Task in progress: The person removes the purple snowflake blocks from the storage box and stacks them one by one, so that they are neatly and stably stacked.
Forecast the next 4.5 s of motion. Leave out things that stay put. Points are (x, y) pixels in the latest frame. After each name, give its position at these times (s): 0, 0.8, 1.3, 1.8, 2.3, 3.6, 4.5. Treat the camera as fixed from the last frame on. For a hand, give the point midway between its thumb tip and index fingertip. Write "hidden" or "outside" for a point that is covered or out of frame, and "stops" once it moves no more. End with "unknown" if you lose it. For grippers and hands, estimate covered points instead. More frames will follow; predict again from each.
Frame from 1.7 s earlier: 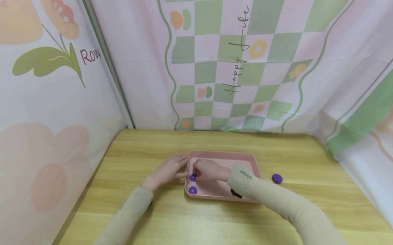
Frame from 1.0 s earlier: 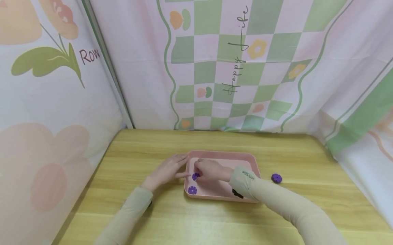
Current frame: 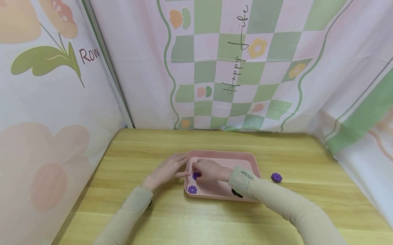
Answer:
purple snowflake block: (196, 176) (202, 174) (214, 171) (228, 166) (243, 165) (273, 170) (277, 175)
right hand: (204, 177) (211, 175) (222, 173) (236, 169) (251, 168) (281, 172) (285, 177)

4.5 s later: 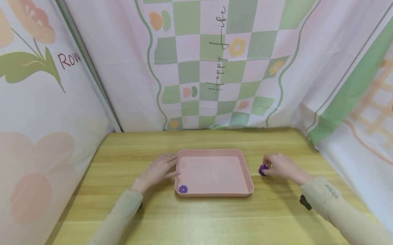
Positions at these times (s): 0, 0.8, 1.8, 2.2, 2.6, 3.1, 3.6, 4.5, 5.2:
right hand: (271, 170) (270, 169) (249, 165) (237, 168) (224, 173) (210, 179) (200, 186) (192, 187) (197, 185)

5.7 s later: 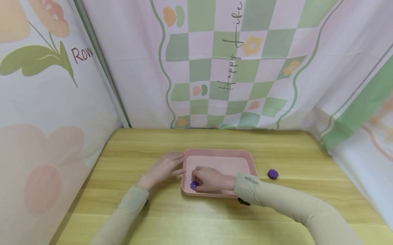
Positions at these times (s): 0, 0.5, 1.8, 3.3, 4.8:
purple snowflake block: (194, 185) (194, 186) (214, 174) (260, 164) (273, 172)
right hand: (202, 186) (203, 186) (225, 175) (271, 167) (283, 174)

